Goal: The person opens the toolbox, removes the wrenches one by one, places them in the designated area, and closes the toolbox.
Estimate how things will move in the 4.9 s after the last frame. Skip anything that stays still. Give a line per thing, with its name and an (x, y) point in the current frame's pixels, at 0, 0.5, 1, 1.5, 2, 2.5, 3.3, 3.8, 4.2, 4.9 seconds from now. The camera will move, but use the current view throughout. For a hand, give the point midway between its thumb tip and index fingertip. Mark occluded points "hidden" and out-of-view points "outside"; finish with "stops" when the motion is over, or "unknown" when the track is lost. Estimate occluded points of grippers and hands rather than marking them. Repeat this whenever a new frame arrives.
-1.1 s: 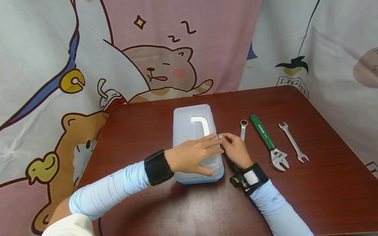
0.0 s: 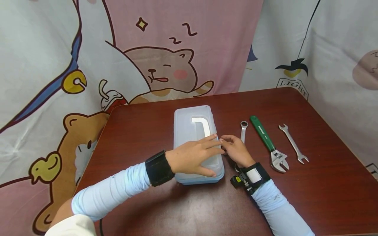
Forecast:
left hand: (219, 165) (219, 165) (207, 155) (162, 130) (164, 135) (174, 142) stops
right hand: (221, 139) (224, 138) (227, 136) (226, 136) (226, 137) (222, 137) (220, 135) (224, 132) (219, 132) (220, 135)

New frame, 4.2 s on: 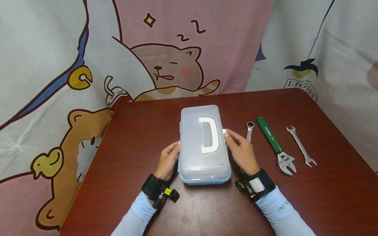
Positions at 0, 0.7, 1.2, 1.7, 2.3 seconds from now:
left hand: (181, 143) (182, 143) (183, 144) (176, 143) (191, 173)
right hand: (226, 132) (226, 135) (224, 138) (226, 139) (219, 169)

